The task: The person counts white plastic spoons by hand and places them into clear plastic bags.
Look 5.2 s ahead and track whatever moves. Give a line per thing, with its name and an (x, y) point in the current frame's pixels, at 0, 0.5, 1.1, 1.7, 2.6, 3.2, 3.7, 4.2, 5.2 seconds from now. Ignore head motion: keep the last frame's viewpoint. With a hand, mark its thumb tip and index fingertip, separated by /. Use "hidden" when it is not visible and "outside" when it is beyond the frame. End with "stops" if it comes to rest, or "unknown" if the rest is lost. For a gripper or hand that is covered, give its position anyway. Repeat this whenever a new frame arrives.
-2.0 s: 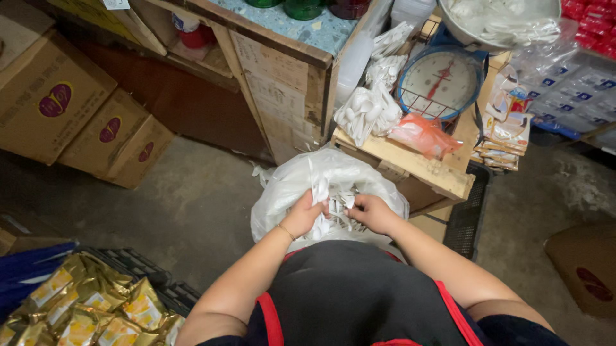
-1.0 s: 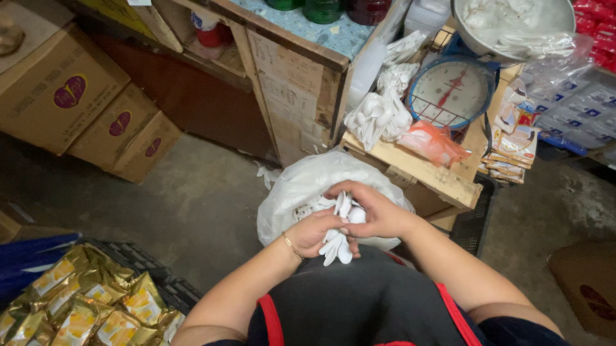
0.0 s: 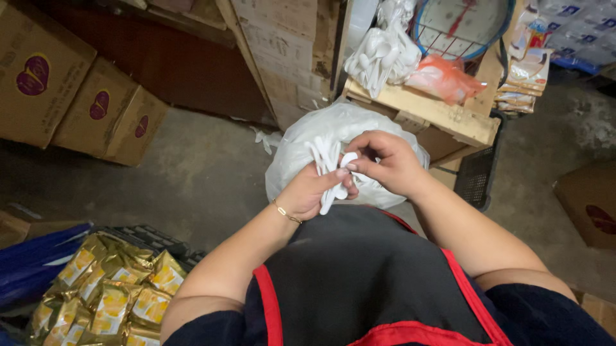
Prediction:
bunch of white plastic spoons: (330, 173) (338, 199) (334, 190) (338, 211) (343, 209) (350, 199) (432, 152) outside outside
left hand: (340, 172)/(347, 168) (356, 210)/(359, 204) (340, 192)/(348, 188) (358, 225)/(359, 207) (357, 226)/(359, 202) (361, 221)/(360, 209) (421, 170)/(419, 142) outside outside
right hand: (352, 167)/(351, 154) (332, 190)/(328, 182) (345, 186)/(345, 180) (336, 194)/(339, 186) (342, 196)/(351, 193) (352, 203)/(353, 183) (439, 158)/(442, 151) outside outside

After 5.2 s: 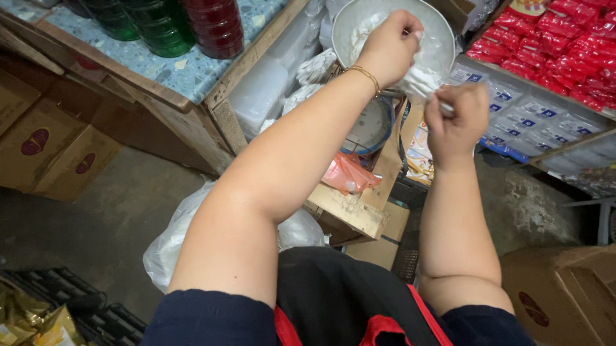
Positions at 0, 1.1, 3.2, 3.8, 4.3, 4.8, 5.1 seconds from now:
clear plastic bag of white spoons: (404, 53) (342, 76) hidden hidden (176, 145) stops
left hand: (419, 37)/(418, 33) (372, 86)/(366, 60) unknown
right hand: (436, 94)/(444, 98) (396, 101)/(398, 94) (250, 275)/(246, 259) (271, 271)/(275, 256) (261, 273)/(264, 260) (259, 274)/(257, 264) (265, 272)/(264, 262)

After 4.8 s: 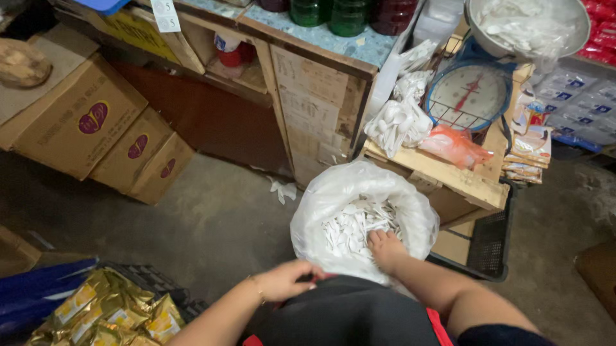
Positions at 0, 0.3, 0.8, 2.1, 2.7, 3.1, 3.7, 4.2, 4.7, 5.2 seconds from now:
bunch of white plastic spoons: hidden hidden hidden (346, 233) (350, 242) (350, 237) (375, 253) (372, 258) (369, 269) (378, 269)
left hand: (311, 288)/(315, 280) (313, 280)/(306, 281) (323, 263)/(323, 263) (354, 236)/(357, 234) (354, 259)/(360, 251) (360, 248)/(368, 238) (374, 278)/(385, 264) (372, 285)/(386, 263) (373, 278)/(386, 255) (381, 283)/(391, 268)
right hand: (377, 254)/(372, 244) (380, 252)/(376, 244) (383, 247)/(382, 246) (356, 265)/(357, 246) (416, 178)/(414, 179) (370, 212)/(373, 209) (373, 249)/(371, 214) (375, 238)/(365, 230) (367, 254)/(362, 247) (373, 257)/(367, 246)

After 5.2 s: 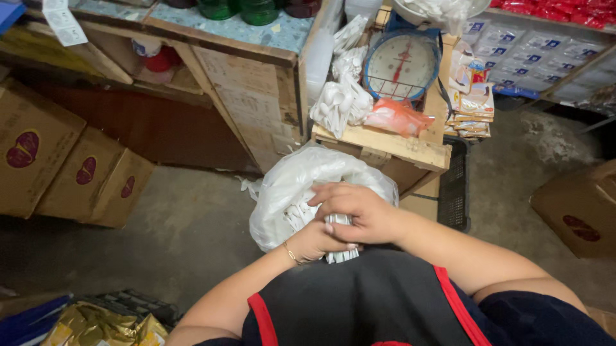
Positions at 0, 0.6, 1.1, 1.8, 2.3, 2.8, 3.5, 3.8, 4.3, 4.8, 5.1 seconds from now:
clear plastic bag of white spoons: (441, 10) (441, 10) (441, 10) (441, 10) (441, 10) outside outside outside outside outside outside
bunch of white plastic spoons: (340, 237) (387, 191) (410, 171) (411, 154) (428, 114) outside outside outside outside hidden hidden
left hand: (349, 249)/(356, 232) (386, 222)/(388, 198) (408, 195)/(392, 149) (415, 176)/(385, 116) (414, 100)/(402, 75) outside outside outside outside outside outside
right hand: (327, 227)/(319, 218) (403, 210)/(388, 170) (424, 187)/(409, 160) (413, 158)/(406, 146) (448, 103)/(434, 98) outside outside outside outside outside outside

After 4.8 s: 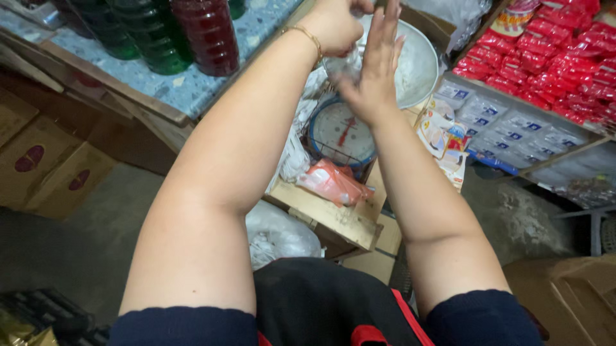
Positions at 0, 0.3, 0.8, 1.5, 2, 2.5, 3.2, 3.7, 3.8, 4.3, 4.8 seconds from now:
clear plastic bag of white spoons: (354, 60) (392, 39) (365, 68) (375, 72) (373, 72) (393, 85) (366, 72) (364, 93) stops
left hand: (364, 31)/(376, 13) (356, 13)/outside (339, 57)/(315, 32) (340, 55)/(332, 28) (354, 66)/(342, 49) (366, 72)/(364, 49) (325, 158)/(332, 136) (238, 257)/(237, 252) (231, 264)/(232, 258) (183, 316)/(190, 304) (186, 313)/(195, 300)
right hand: (340, 64)/(379, 12) (426, 19)/(466, 3) (420, 66)/(411, 27) (355, 113)/(411, 58) (368, 94)/(396, 87) (415, 90)/(477, 42) (383, 93)/(376, 77) (371, 139)/(380, 135) (308, 192)/(321, 186) (245, 279)/(242, 267) (255, 266)/(248, 256)

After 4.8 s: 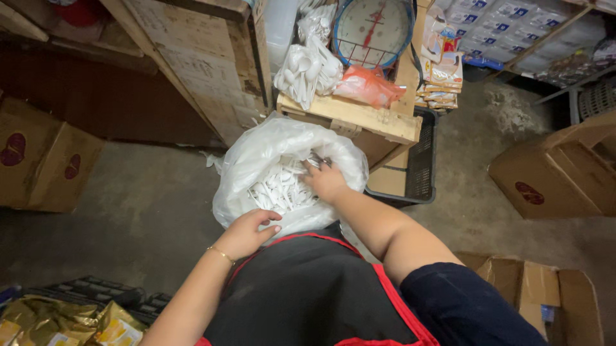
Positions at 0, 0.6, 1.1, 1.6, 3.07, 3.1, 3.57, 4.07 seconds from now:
bunch of white plastic spoons: hidden hidden (299, 180) (280, 196) (345, 188) (349, 192) (371, 161) (443, 70)
left hand: (277, 230)/(278, 219) (280, 229)/(283, 219) (298, 197)/(307, 213) (282, 183)/(288, 183) (357, 203)/(351, 176) (361, 198)/(352, 168) (384, 182)/(365, 146) (436, 100)/(412, 69)
right hand: (314, 184)/(303, 178) (318, 188)/(316, 188) (307, 184)/(306, 177) (295, 229)/(291, 205) (338, 179)/(338, 166) (343, 174)/(344, 162) (372, 154)/(375, 141) (444, 73)/(449, 58)

